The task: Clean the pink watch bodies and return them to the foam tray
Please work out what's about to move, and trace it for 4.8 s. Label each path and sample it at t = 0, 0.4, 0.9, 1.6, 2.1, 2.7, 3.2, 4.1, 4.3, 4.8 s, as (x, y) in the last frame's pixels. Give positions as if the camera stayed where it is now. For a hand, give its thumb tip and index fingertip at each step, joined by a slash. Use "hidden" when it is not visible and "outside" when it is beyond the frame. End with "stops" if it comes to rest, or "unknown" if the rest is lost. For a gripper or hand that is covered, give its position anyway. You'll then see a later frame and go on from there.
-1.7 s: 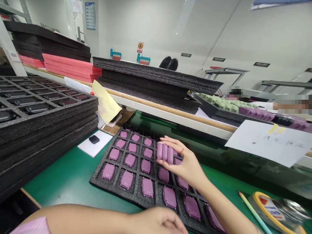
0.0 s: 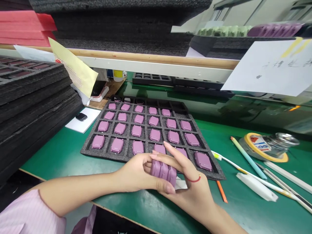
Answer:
pink watch body: (172, 175) (171, 175) (171, 177) (179, 176) (180, 175) (177, 172) (174, 173) (168, 175) (169, 176) (170, 179)
pink watch body: (164, 172) (163, 174) (163, 175) (170, 173) (171, 171) (169, 169) (167, 168) (160, 172) (161, 173) (162, 176)
pink watch body: (156, 168) (154, 173) (154, 174) (161, 169) (162, 167) (160, 166) (158, 163) (153, 169) (153, 170) (153, 176)
left hand: (180, 189)/(173, 176) (176, 194)/(176, 162) (176, 192)/(180, 168) (182, 211)/(177, 166) (179, 194)/(178, 169) (176, 197)/(174, 168) (172, 171)/(174, 164) (179, 194)/(178, 176) (180, 197)/(171, 178) (177, 197)/(178, 171)
right hand: (152, 179)/(165, 143) (157, 197)/(159, 147) (165, 190)/(159, 146) (155, 180)/(176, 138) (155, 178)/(177, 135) (156, 175)/(175, 135) (155, 172)/(168, 139) (154, 177)/(172, 144) (154, 181)/(168, 151) (195, 154)/(172, 135)

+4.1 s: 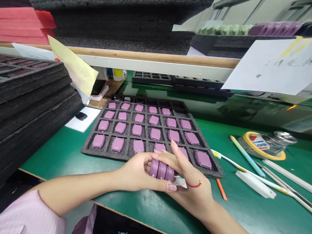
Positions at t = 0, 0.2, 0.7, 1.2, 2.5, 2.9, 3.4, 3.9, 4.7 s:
pink watch body: (170, 174) (171, 175) (172, 177) (173, 179) (170, 172) (172, 175) (164, 170) stops
pink watch body: (162, 170) (162, 171) (163, 175) (165, 177) (162, 169) (163, 172) (154, 172) (151, 169) (149, 170)
pink watch body: (154, 168) (155, 169) (155, 174) (155, 176) (154, 168) (154, 171) (146, 172) (144, 171) (143, 172)
left hand: (181, 192)/(179, 175) (182, 195)/(173, 176) (179, 195)/(179, 169) (175, 189)/(183, 172) (183, 198)/(173, 172) (181, 194)/(179, 165) (165, 152)/(174, 162) (160, 150)/(174, 164) (159, 150)/(175, 166)
right hand: (155, 175)/(174, 143) (156, 179)/(170, 149) (196, 152)/(173, 134) (178, 164)/(158, 140) (159, 202)/(174, 147) (196, 166)/(185, 156) (160, 178)/(166, 175) (188, 169)/(191, 165) (163, 183)/(172, 150)

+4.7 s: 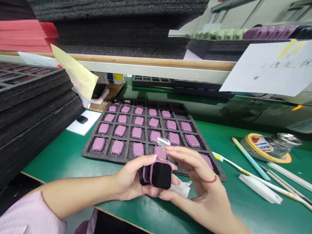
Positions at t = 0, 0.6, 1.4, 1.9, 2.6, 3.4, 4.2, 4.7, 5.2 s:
pink watch body: (161, 175) (161, 173) (159, 174) (164, 173) (169, 145) stops
pink watch body: (148, 174) (148, 173) (148, 170) (148, 172) (156, 171) (159, 174) stops
left hand: (157, 153)/(174, 170) (157, 153)/(171, 170) (163, 158)/(164, 172) (162, 154)/(161, 169) (158, 149)/(169, 168) (159, 149)/(172, 172) (159, 148)/(165, 170) (162, 154)/(165, 173) (162, 151)/(167, 173)
right hand: (162, 187)/(170, 153) (187, 197)/(172, 185) (155, 187)/(158, 160) (160, 179)/(161, 158) (172, 152)/(172, 136) (192, 155)/(190, 163) (194, 199)/(172, 184) (154, 190)/(157, 165) (156, 182)/(159, 160)

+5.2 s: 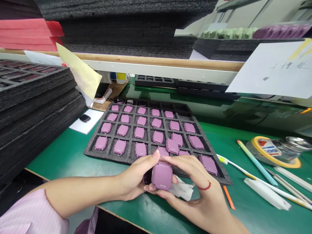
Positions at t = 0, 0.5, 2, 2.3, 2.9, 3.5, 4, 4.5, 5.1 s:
pink watch body: (162, 175) (180, 144) (176, 141) stops
pink watch body: (148, 177) (159, 180) (165, 173) (164, 172) (157, 163) (164, 187) (164, 202) (164, 199) (162, 193)
orange stick: (229, 198) (229, 198) (229, 198) (229, 198) (229, 198) (229, 198) (231, 195) outside outside
clear protective film: hidden hidden (195, 147) (198, 141) (174, 174) hidden hidden hidden hidden
left hand: (166, 151)/(171, 174) (174, 163)/(171, 183) (166, 151)/(181, 171) (162, 147)/(181, 169) (172, 159)/(173, 162) (180, 202)/(177, 197) (169, 212)/(167, 206) (167, 208)/(169, 202) (167, 199)/(166, 193)
right hand: (160, 183)/(163, 160) (176, 147)/(178, 136) (216, 155)/(214, 156) (206, 166)/(219, 152) (185, 184)/(179, 176) (234, 183)/(228, 181) (226, 184)/(227, 184) (301, 155)/(294, 160) outside

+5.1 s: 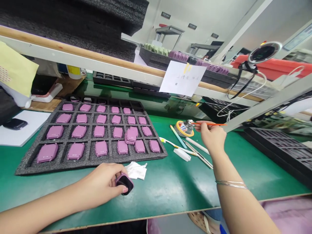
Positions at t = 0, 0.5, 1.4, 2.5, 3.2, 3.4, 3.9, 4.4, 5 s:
pink watch body: (124, 184) (126, 184) (127, 183) (126, 184) (127, 173) (126, 171) (124, 167) (124, 170) (119, 160)
orange stick: (211, 124) (160, 201) (153, 197) (173, 165) (172, 161) stops
white and yellow toothbrush: (178, 147) (178, 147) (178, 147) (178, 147) (177, 143) (180, 133) (164, 165) (163, 173) (171, 142)
left hand: (128, 187)/(127, 182) (130, 192)/(128, 185) (130, 189)/(130, 184) (129, 190)/(128, 184) (134, 180)/(127, 173) (133, 179)/(123, 170) (132, 174)/(121, 166) (132, 174)/(120, 166) (116, 144)/(126, 161)
right hand: (200, 119)/(198, 123) (146, 185)/(145, 186) (140, 186)/(140, 190) (172, 164)/(180, 169) (176, 138)/(175, 141) (173, 133)/(171, 129) (162, 168)/(139, 147) (164, 168)/(142, 149) (156, 135)/(152, 133)

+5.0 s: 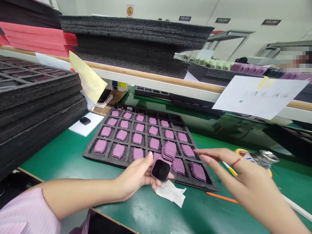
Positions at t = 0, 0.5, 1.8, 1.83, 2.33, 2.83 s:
pink watch body: (161, 170) (164, 169) (167, 173) (167, 173) (166, 175) (165, 175)
clear protective film: hidden (176, 175) (168, 174) (168, 174) hidden hidden
left hand: (162, 153)/(166, 173) (160, 151)/(171, 174) (165, 158)/(169, 178) (165, 158)/(169, 177) (167, 161)/(163, 171) (163, 153)/(160, 167)
right hand: (207, 157)/(199, 153) (178, 171)/(180, 168) (171, 170)/(171, 167) (171, 170)/(171, 167) (158, 182)/(163, 162) (162, 184)/(165, 162)

